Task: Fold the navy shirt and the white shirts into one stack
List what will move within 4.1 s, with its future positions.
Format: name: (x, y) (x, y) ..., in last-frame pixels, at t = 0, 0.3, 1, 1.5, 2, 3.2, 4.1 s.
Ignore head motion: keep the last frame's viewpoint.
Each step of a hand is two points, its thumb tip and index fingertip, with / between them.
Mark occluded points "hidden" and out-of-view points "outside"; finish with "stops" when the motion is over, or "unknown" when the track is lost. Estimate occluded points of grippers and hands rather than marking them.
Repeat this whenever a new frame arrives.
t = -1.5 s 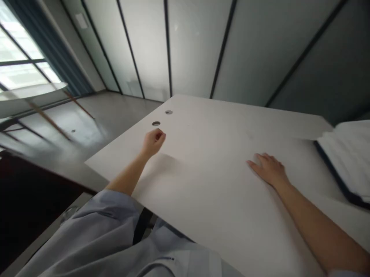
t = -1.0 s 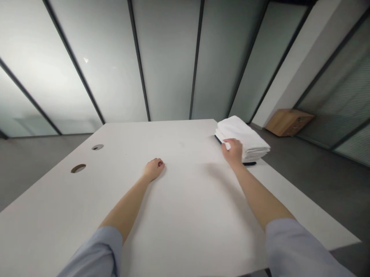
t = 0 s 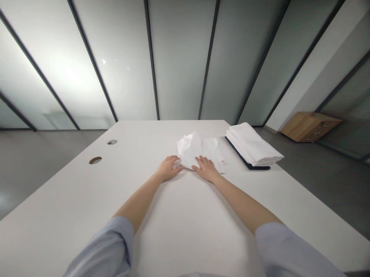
white shirt: (199, 151) (193, 153) (183, 161) (182, 165) (184, 166) (177, 176) (186, 202)
left hand: (182, 167)/(180, 160) (185, 168)/(183, 165) (157, 153)/(157, 150) (182, 169)/(172, 157) (181, 170)/(184, 168) (175, 169)/(167, 161) (163, 157)/(160, 159)
right hand: (193, 165)/(196, 156) (188, 178)/(188, 162) (194, 166)/(194, 170) (213, 160)/(213, 157) (184, 176)/(180, 180) (182, 179)/(181, 185) (202, 144)/(202, 147)

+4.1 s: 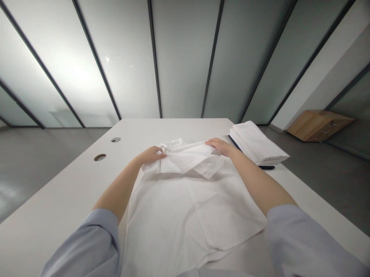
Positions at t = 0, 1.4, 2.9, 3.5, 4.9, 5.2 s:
white shirt: (188, 200) (167, 172) (108, 156) (111, 159) stops
white shirt: (259, 142) (259, 142) (259, 142) (254, 139) (188, 156) (178, 153)
left hand: (166, 155)/(163, 157) (169, 160)/(169, 154) (122, 160)/(121, 154) (175, 160)/(177, 151) (172, 155)/(172, 158) (159, 151)/(155, 144)
right hand: (205, 143)/(205, 146) (189, 153)/(186, 155) (205, 155)/(204, 158) (260, 140)/(262, 137) (206, 153)/(202, 153) (197, 164)/(197, 161)

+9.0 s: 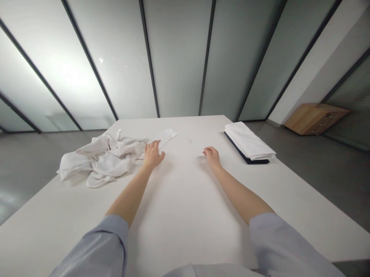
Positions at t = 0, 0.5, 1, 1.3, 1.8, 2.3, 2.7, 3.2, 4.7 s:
white shirt: (249, 140) (246, 140) (229, 131) (196, 153) (183, 153) (187, 159) (185, 152) (178, 160) (177, 162)
left hand: (161, 152)/(160, 141) (173, 163)/(173, 158) (173, 163)/(174, 158) (184, 174)/(182, 153) (178, 161)/(175, 159) (185, 180)/(182, 172) unknown
right hand: (205, 149)/(203, 152) (259, 147)/(266, 148) (227, 140)/(227, 141) (185, 156)/(181, 157) (200, 158)/(198, 159) (201, 156)/(203, 163) (211, 150)/(209, 154) (200, 159)/(201, 161) (177, 163)/(175, 166)

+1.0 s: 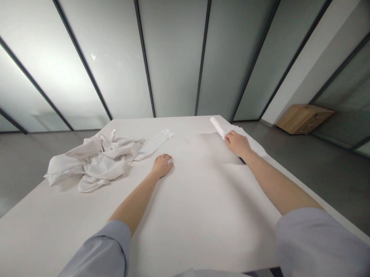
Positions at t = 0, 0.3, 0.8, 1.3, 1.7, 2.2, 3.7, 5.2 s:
white shirt: (227, 131) (194, 153) (181, 153) (185, 159) (183, 153) (176, 160) (175, 162) (164, 134)
left hand: (171, 163)/(171, 158) (182, 174)/(180, 153) (176, 161)/(173, 159) (183, 181)/(180, 173) unknown
right hand: (225, 139)/(224, 141) (183, 156)/(179, 157) (198, 158)/(196, 159) (199, 156)/(201, 163) (209, 150)/(207, 154) (198, 159)/(198, 161) (176, 163)/(173, 167) (211, 146)/(208, 153)

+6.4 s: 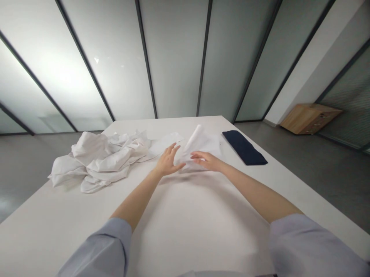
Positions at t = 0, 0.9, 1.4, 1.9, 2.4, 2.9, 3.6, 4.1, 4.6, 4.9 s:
white shirt: (197, 149) (176, 152) (183, 162) (180, 163) (183, 161) (187, 164) (193, 162) (183, 150) (121, 142) (110, 147)
left hand: (183, 164)/(180, 147) (153, 150)/(145, 146) (180, 167)/(176, 160) (179, 165)/(181, 151) (175, 161)/(175, 147) (180, 165)/(182, 164) (189, 177)/(186, 155) (170, 156)/(171, 141) (127, 147)/(120, 139) (136, 144)/(122, 129)
right hand: (195, 158)/(191, 156) (198, 160)/(196, 157) (205, 157)/(208, 156) (183, 170)/(179, 169) (200, 152)/(200, 157) (193, 163)/(189, 158) (197, 155)/(196, 157) (211, 146)/(207, 153) (208, 148)/(206, 154) (210, 149)/(208, 154)

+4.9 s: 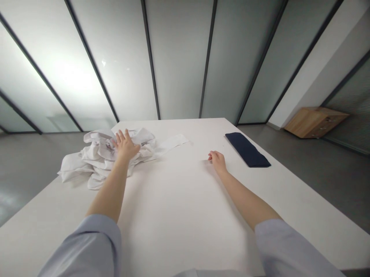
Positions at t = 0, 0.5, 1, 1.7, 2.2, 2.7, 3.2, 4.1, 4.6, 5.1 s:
navy shirt: (247, 150) (244, 149) (212, 149) (190, 160) (191, 162) (191, 159) (194, 163) (187, 164) (187, 164) (188, 167)
left hand: (139, 145)/(126, 131) (177, 166)/(179, 162) (184, 167)/(181, 160) (179, 157)/(182, 160) (191, 176)/(188, 165) (191, 175)/(194, 171) (177, 153)/(177, 155) (183, 170)/(180, 160) (183, 170)/(178, 151) (179, 167)/(183, 165)
right hand: (211, 152)/(209, 157) (255, 151)/(263, 151) (208, 159)/(209, 156) (199, 156)/(197, 158) (210, 154)/(209, 151) (214, 152)/(211, 153) (217, 151)/(214, 152) (207, 157)/(210, 155) (200, 154)/(196, 153) (194, 160)/(191, 158)

